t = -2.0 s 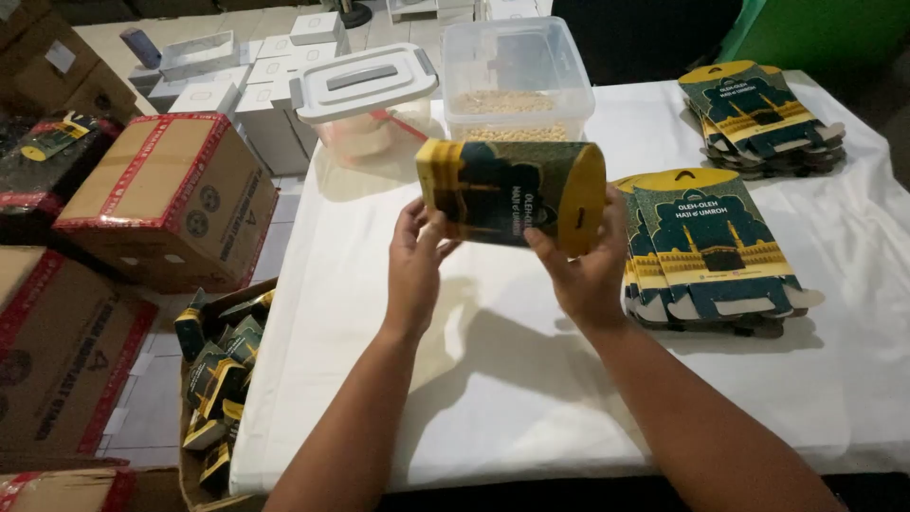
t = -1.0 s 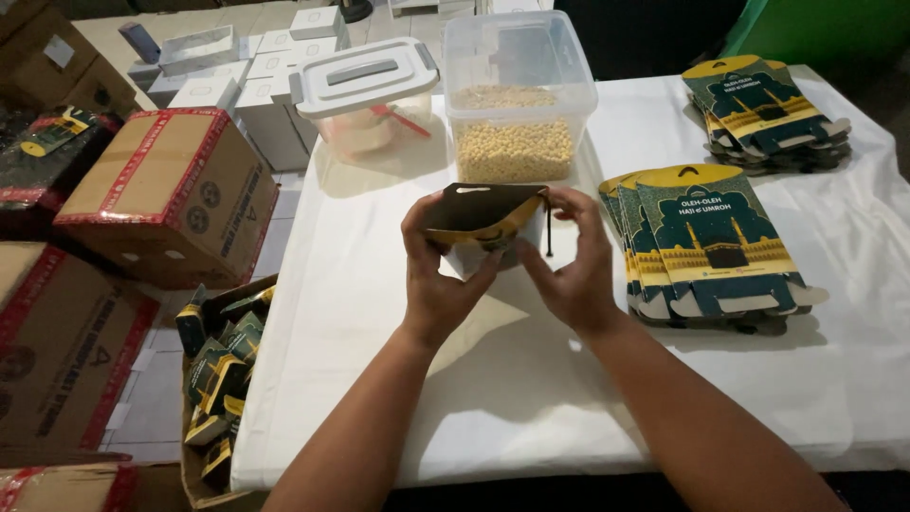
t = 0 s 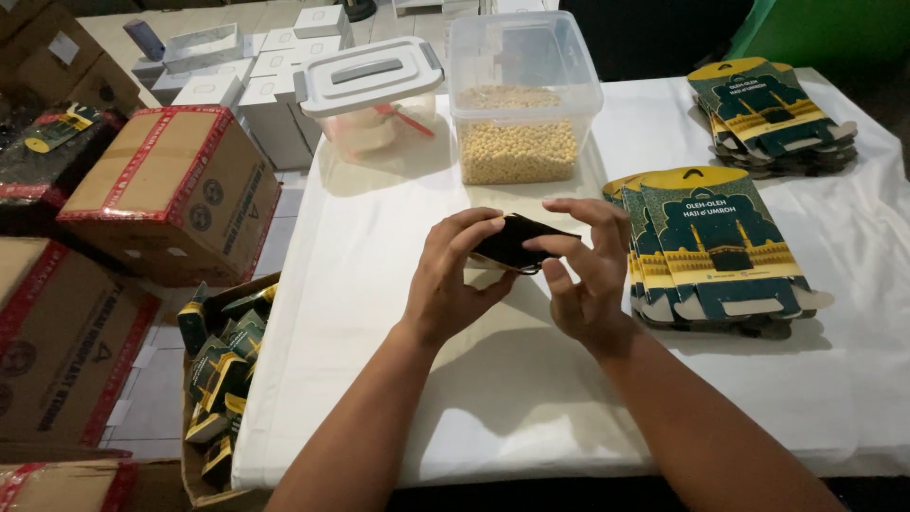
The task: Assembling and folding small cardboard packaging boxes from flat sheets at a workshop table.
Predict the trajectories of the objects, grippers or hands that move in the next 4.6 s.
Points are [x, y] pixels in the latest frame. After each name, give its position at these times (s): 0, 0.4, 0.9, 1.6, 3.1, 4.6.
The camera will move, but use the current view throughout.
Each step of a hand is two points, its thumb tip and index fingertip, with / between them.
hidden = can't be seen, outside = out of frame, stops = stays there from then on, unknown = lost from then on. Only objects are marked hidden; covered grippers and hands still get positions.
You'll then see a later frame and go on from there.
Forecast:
green and yellow cardboard gift box: [512, 245] [494, 239] [490, 238] [491, 240] [495, 249] hidden
left hand: [516, 266]/[500, 216] [477, 252]/[430, 185] [452, 236]/[439, 188] [449, 229]/[457, 218] [452, 227]/[469, 204] [276, 230]/[270, 222]
right hand: [553, 263]/[530, 252] [531, 237]/[526, 226] [514, 250]/[529, 220] [517, 243]/[534, 222] [543, 233]/[540, 206] [489, 315]/[478, 273]

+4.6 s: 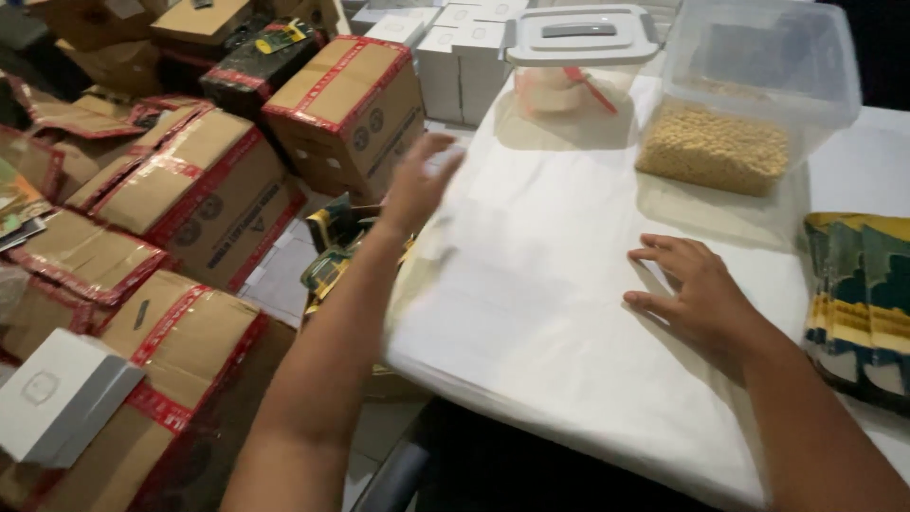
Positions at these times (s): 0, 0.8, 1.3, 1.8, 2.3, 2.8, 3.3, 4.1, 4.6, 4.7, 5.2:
green and yellow cardboard gift box: [901, 306] [901, 306] outside outside [669, 197] [705, 180] [675, 187] [705, 222] stops
left hand: [462, 154]/[456, 147] [673, 249]/[678, 229] [668, 257]/[675, 237] [673, 225]/[674, 223] [642, 189]/[626, 145] [693, 219]/[670, 151] [697, 235]/[649, 132] [699, 231]/[705, 191] [694, 217]/[712, 204] [680, 207]/[701, 198] [694, 197]/[725, 182]
right hand: [628, 300]/[629, 257] [814, 246]/[826, 253] [870, 313]/outside outside [767, 193]/[800, 146] [767, 220]/[798, 163] [720, 238]/[764, 166] [737, 231]/[765, 209] [731, 237]/[728, 218] [759, 232]/[755, 217] [752, 250]/[839, 203]

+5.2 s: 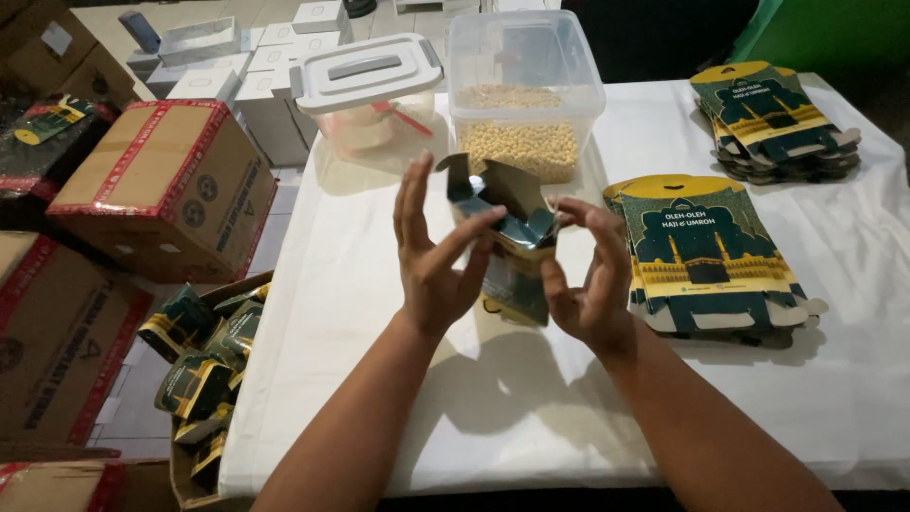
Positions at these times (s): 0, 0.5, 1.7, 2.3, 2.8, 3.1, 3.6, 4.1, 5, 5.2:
green and yellow cardboard gift box: [509, 239] [516, 238] [519, 224] [518, 229] [513, 223] [514, 219] [521, 220] [527, 216] stops
left hand: [486, 227]/[504, 209] [517, 282]/[517, 252] [476, 243]/[463, 187] [531, 282]/[519, 234] [520, 271]/[516, 257] [510, 259]/[519, 248] [503, 244]/[486, 214] [507, 242]/[519, 226] [526, 251]/[520, 228] [525, 249]/[518, 229]
right hand: [549, 261]/[590, 210] [512, 279]/[540, 246] [543, 233]/[571, 214] [530, 278]/[525, 260] [527, 270]/[518, 255] [529, 257]/[529, 250] [543, 284]/[565, 233] [518, 242]/[539, 227] [528, 239]/[540, 234] [526, 237]/[540, 236]

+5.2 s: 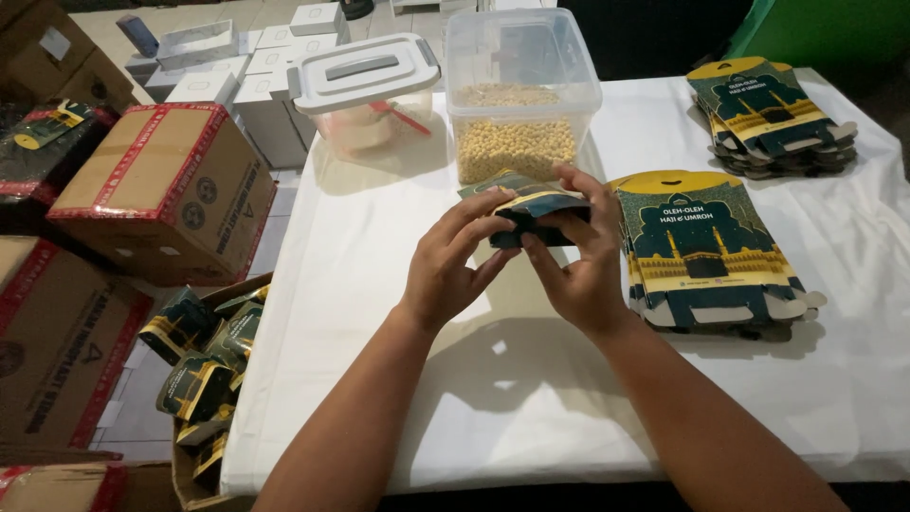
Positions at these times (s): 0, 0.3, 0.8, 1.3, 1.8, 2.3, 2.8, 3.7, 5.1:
green and yellow cardboard gift box: [529, 212] [530, 212] [512, 217] [503, 222] [504, 219] [510, 206] [500, 218] [518, 230] [513, 231]
left hand: [522, 245]/[514, 224] [519, 248]/[515, 226] [505, 236]/[507, 210] [507, 243]/[514, 222] [511, 244]/[505, 234] [484, 225]/[473, 199] [468, 224]/[420, 189] [533, 278]/[511, 233] [505, 251]/[493, 203]
right hand: [523, 233]/[537, 232] [533, 227]/[542, 241] [551, 223]/[536, 184] [523, 238]/[520, 219] [523, 237]/[519, 207] [540, 225]/[549, 194] [525, 252]/[567, 198] [561, 283]/[558, 192] [515, 260]/[549, 185]

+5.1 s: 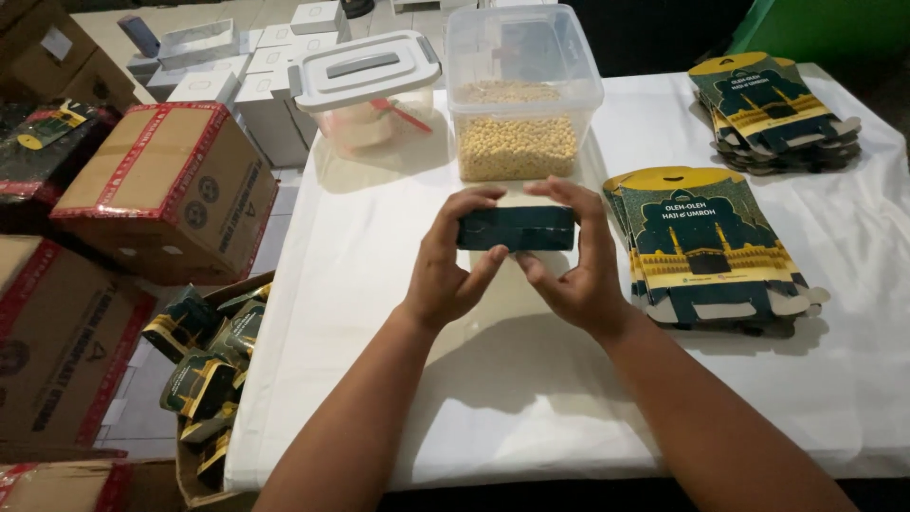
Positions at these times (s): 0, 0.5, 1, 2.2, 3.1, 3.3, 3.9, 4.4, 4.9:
green and yellow cardboard gift box: [515, 228] [517, 232] [523, 174] [518, 236] [489, 229] [488, 232] [489, 239] [487, 238] [498, 244]
left hand: [506, 248]/[495, 199] [524, 264]/[499, 208] [463, 207]/[430, 169] [525, 265]/[512, 190] [438, 219]/[426, 165] [446, 220]/[446, 173] [475, 226]/[456, 232] [457, 214]/[465, 239] [457, 223]/[472, 186]
right hand: [517, 257]/[551, 181] [509, 263]/[535, 215] [541, 209]/[629, 153] [577, 220]/[572, 211] [529, 226]/[534, 196] [529, 225]/[540, 195] [521, 237]/[540, 221] [472, 261]/[479, 212] [538, 229]/[539, 226]

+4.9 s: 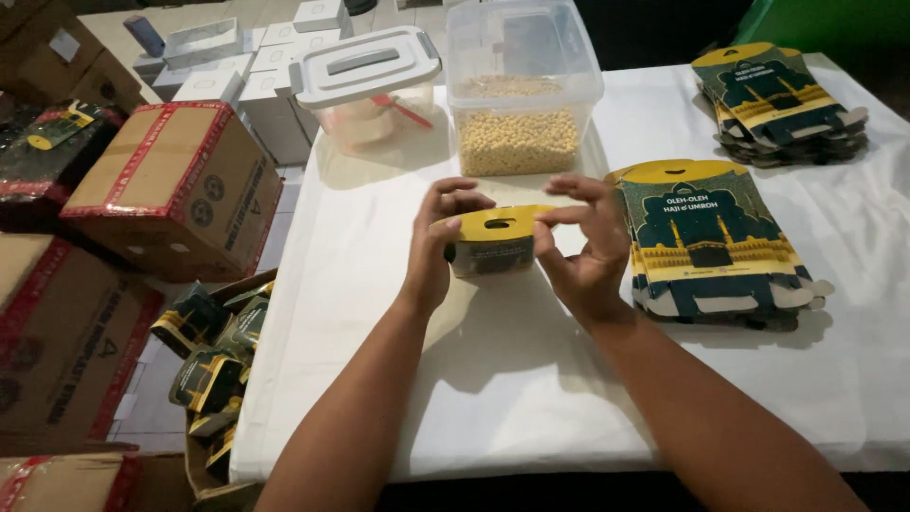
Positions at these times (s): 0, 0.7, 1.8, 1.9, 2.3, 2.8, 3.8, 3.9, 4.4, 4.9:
green and yellow cardboard gift box: [496, 239] [383, 227] hidden hidden hidden hidden hidden hidden hidden hidden
green and yellow cardboard gift box: [704, 238] [704, 238] [704, 238] [704, 238] [699, 236] [736, 207] [497, 180] [497, 182] [479, 192] [504, 216]
left hand: [456, 218]/[471, 181] [383, 282]/[341, 228] [262, 254]/[259, 237] [345, 235]/[343, 217] [511, 249]/[507, 221] [498, 233]/[497, 223] [477, 214]/[466, 183] [481, 223]/[461, 177] [504, 245]/[441, 162] [501, 240]/[486, 188]
right hand: [536, 223]/[537, 220] [478, 308]/[473, 268] [476, 299]/[469, 260] [483, 277]/[482, 243] [641, 238]/[696, 207] [731, 225]/[735, 216] [531, 200]/[518, 170] [536, 200]/[520, 167] [507, 230]/[568, 148] [506, 233]/[525, 176]

